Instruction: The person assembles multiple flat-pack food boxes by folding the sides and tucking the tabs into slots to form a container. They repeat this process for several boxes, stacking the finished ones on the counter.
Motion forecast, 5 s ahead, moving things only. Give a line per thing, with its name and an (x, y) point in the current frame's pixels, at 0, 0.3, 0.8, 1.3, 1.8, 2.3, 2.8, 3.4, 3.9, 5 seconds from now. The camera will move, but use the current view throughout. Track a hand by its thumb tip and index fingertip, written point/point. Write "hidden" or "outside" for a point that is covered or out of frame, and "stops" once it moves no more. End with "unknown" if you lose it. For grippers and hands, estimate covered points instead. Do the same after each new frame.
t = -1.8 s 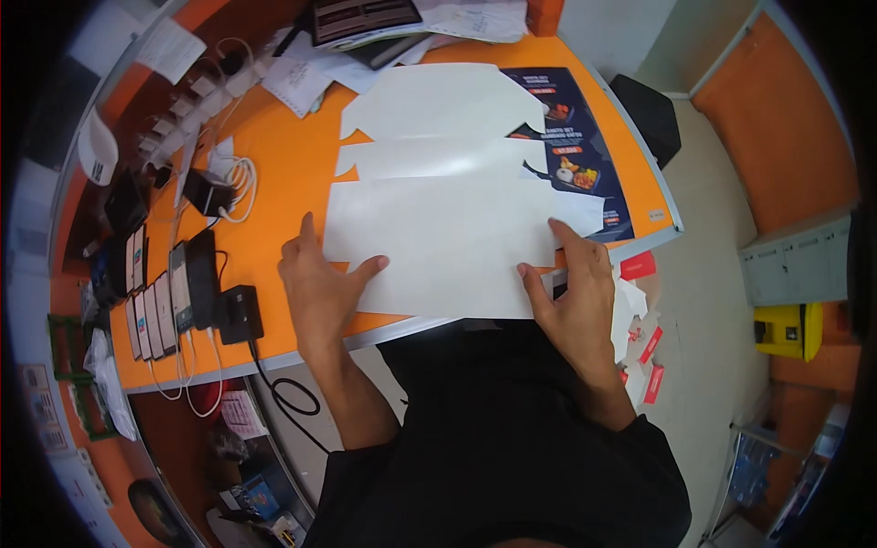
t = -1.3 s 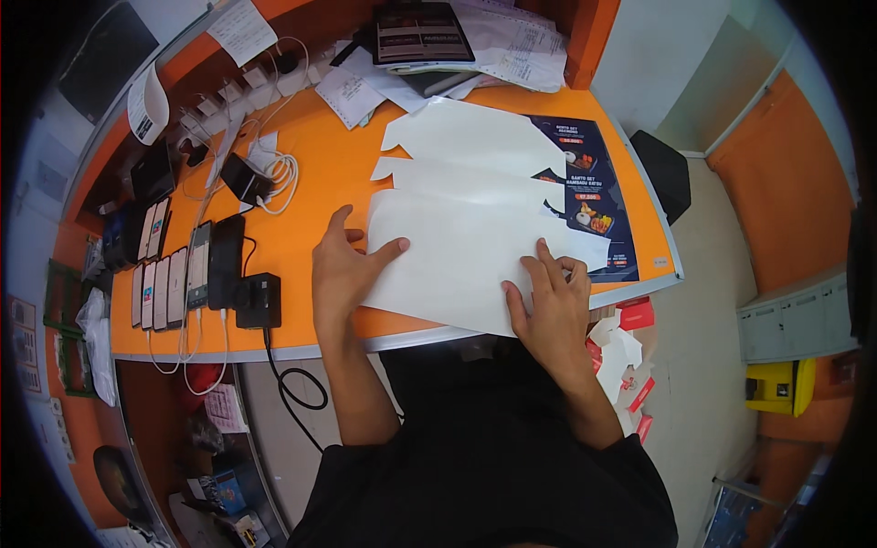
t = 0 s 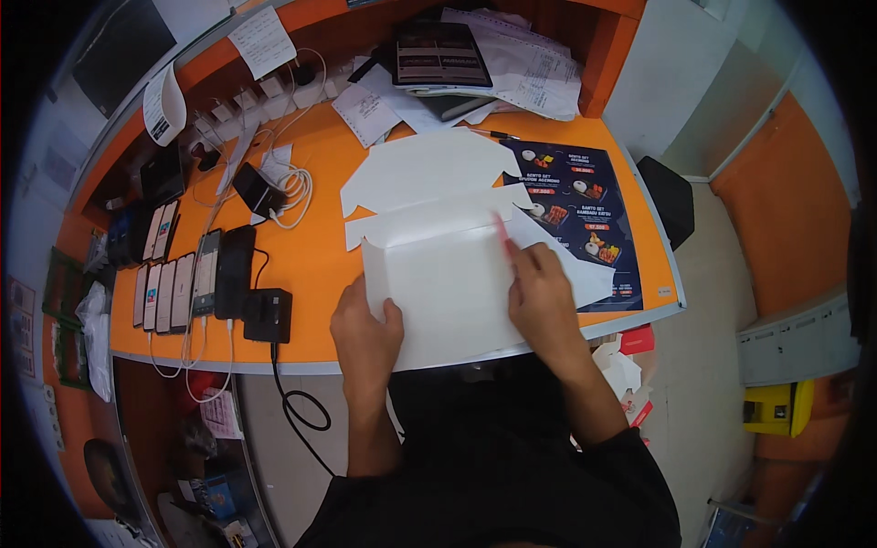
red and white cardboard food box: (438, 247) (441, 241) (443, 241) (447, 235) (446, 207) (362, 223) (369, 257) (402, 295) (402, 304) (468, 235)
left hand: (385, 305)/(375, 275) (433, 312)/(401, 279) (449, 299)/(410, 267) (506, 282)/(468, 244) (472, 228)/(475, 211) (433, 290)/(445, 250) (484, 309)/(489, 275) (508, 326)/(501, 289) (502, 329)/(490, 282) (381, 272)/(321, 236)
right hand: (517, 282)/(512, 246) (471, 309)/(492, 259) (482, 279)/(491, 247) (496, 335)/(503, 297) (519, 340)/(586, 286) (507, 326)/(492, 317) (486, 329)/(496, 302) (493, 326)/(481, 326) (487, 335)/(474, 323) (586, 266)/(587, 248)

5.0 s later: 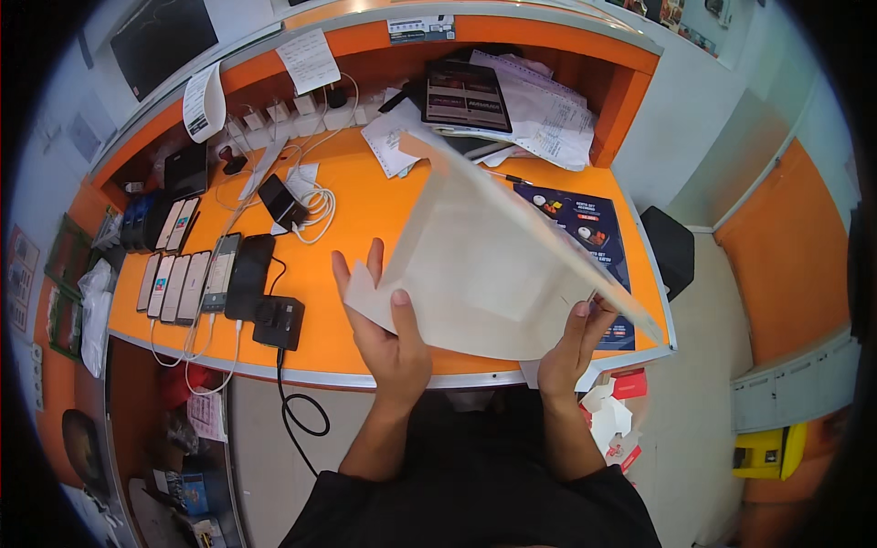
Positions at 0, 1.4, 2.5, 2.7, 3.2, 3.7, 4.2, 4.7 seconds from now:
red and white cardboard food box: (480, 267) (539, 273) (573, 278) (579, 282) (568, 298) (582, 290) (567, 289) (451, 270)
left hand: (398, 292)/(346, 252) (477, 328)/(489, 308) (495, 316)/(512, 277) (494, 323)/(511, 288) (497, 326)/(508, 292) (511, 317)/(513, 270) (484, 321)/(486, 281) (395, 284)/(387, 278)
right hand: (584, 305)/(587, 289) (539, 282)/(532, 261) (561, 316)/(555, 288) (557, 314)/(559, 289) (519, 329)/(526, 316) (535, 334)/(550, 304) (520, 353)/(526, 323) (528, 342)/(532, 325)

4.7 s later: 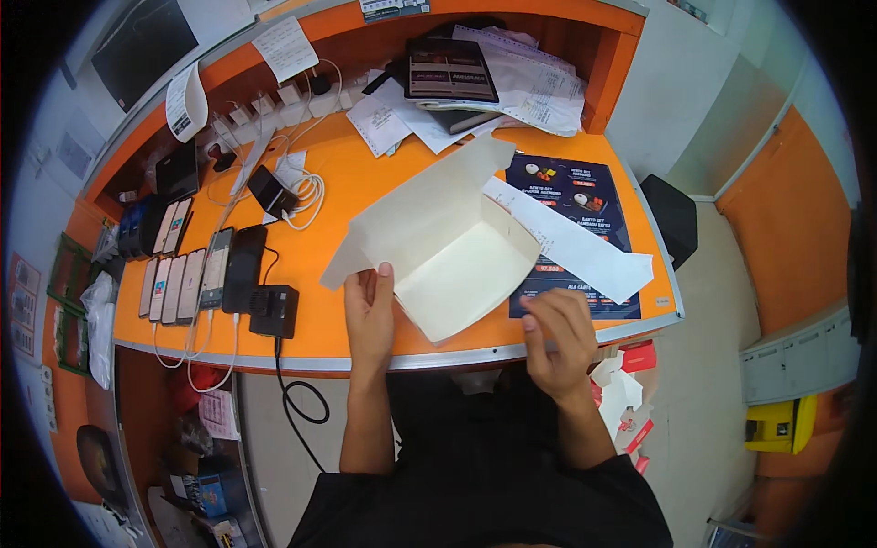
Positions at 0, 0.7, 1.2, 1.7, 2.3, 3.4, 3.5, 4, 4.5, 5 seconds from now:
red and white cardboard food box: (445, 247) (443, 245) (462, 241) (463, 240) (465, 267) (434, 258) stops
red and white cardboard food box: hidden hidden hidden hidden hidden (600, 412) (600, 411) (648, 381) (651, 408) (556, 305)
left hand: (387, 265)/(380, 259) (366, 271)/(381, 260) (371, 266)/(382, 247) (428, 312)/(368, 243) (454, 369)/(395, 277) (513, 331)/(504, 323) (512, 331)/(504, 323) (539, 385)/(541, 365) (607, 418)/(622, 369) (485, 325)/(459, 242)
right hand: (527, 315)/(529, 297) (518, 334)/(543, 224) (531, 323)/(541, 198) (520, 322)/(564, 219) (526, 343)/(520, 315) (580, 408)/(593, 413) (579, 407)/(591, 411) (619, 411)/(624, 407) (630, 448)/(658, 457) (629, 413)/(679, 286)

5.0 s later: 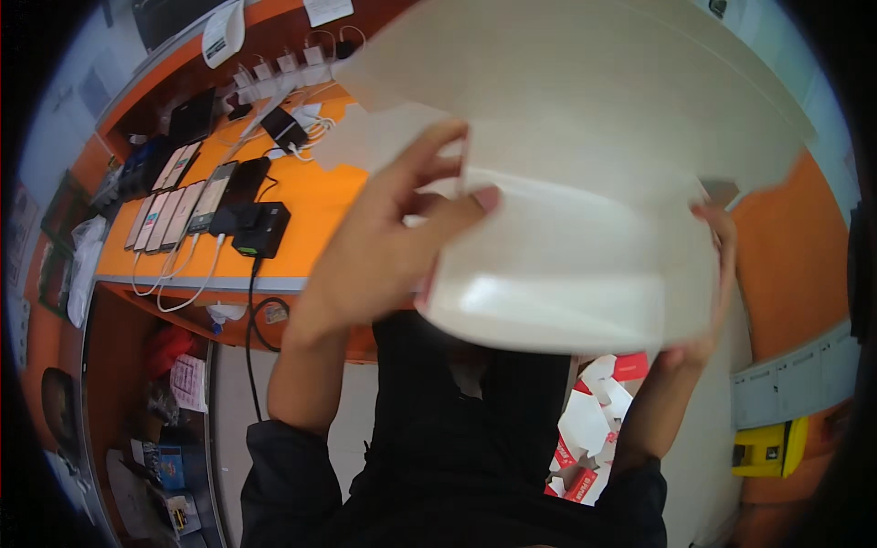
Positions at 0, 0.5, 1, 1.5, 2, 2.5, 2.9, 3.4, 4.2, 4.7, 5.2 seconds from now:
red and white cardboard food box: (569, 192) (497, 130) (498, 137) (517, 153) (512, 152) (513, 174) (508, 233) (470, 131) (458, 149) (444, 140) (452, 140)
left hand: (493, 194)/(468, 136) (410, 228)/(362, 93) (360, 137)/(392, 114) (414, 258)/(393, 148) (414, 293)/(364, 182) (409, 311)/(352, 190) (432, 318)/(389, 252) (413, 214)/(396, 130) (366, 177)/(361, 151) (381, 202)/(370, 180) (382, 209)/(376, 187)
right hand: (656, 338)/(691, 201) (601, 194)/(586, 128) (551, 264)/(647, 161) (583, 262)/(606, 259) (581, 304)/(618, 268) (642, 357)/(624, 179) (592, 380)/(620, 196) (536, 209)/(560, 114) (513, 230)/(544, 136) (492, 216)/(520, 148) (515, 219)/(541, 148)

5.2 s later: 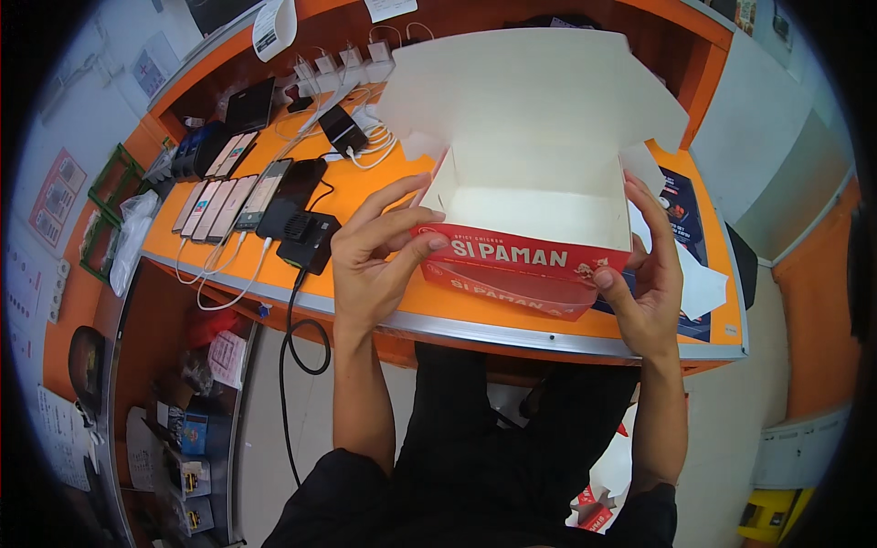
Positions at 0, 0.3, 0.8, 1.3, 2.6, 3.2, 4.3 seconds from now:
red and white cardboard food box: (528, 171) (520, 170) (513, 166) (527, 171) (515, 177) (496, 181) (494, 200)
left hand: (443, 240)/(439, 214) (433, 248)/(429, 230) (560, 298)/(591, 272) (543, 286)/(571, 271) (541, 212)/(563, 206) (546, 241)/(551, 233) (443, 214)/(458, 206)
right hand: (587, 271)/(624, 190) (577, 280)/(610, 205) (593, 305)/(596, 233) (583, 312)/(592, 294) (581, 290)/(571, 269) (583, 273)/(584, 261) (594, 255)/(572, 215)

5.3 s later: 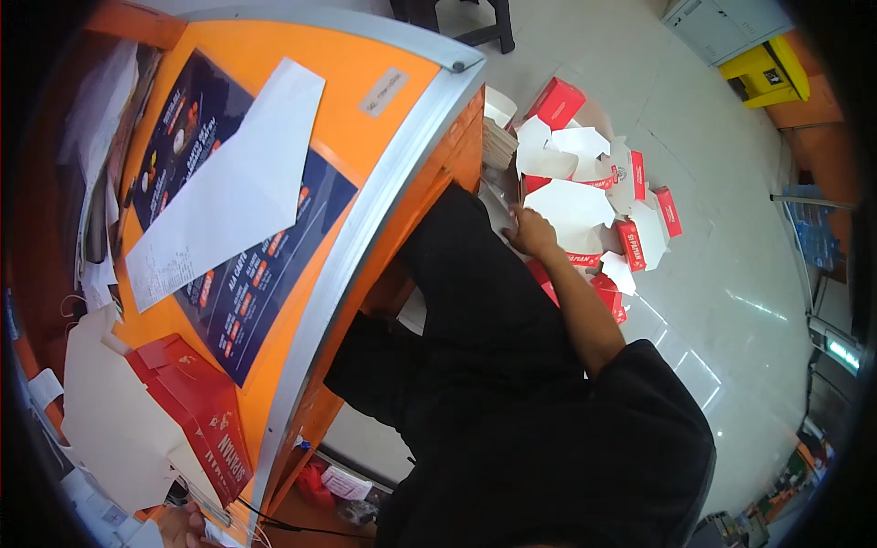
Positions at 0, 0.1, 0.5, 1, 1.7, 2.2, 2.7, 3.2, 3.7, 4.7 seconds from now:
red and white cardboard food box: (151, 411) (151, 411) (151, 411) (173, 411) (163, 416) (168, 438) (169, 405) (175, 355) stops
red and white cardboard food box: (569, 219) (573, 214) (653, 99) hidden (120, 441) (132, 474) (151, 423) (132, 430) (143, 428) (164, 441)
left hand: outside/(179, 527) outside/(161, 531) (166, 515)/(133, 520) (143, 457)/(140, 430) (134, 447)/(131, 418) (146, 462)/(136, 446) (222, 484)/(154, 469) (192, 488)/(148, 468) (225, 494)/(186, 465) (234, 494)/(219, 471)
right hand: (511, 220)/(517, 209) (537, 216)/(536, 212) (731, 164)/(737, 140) unknown

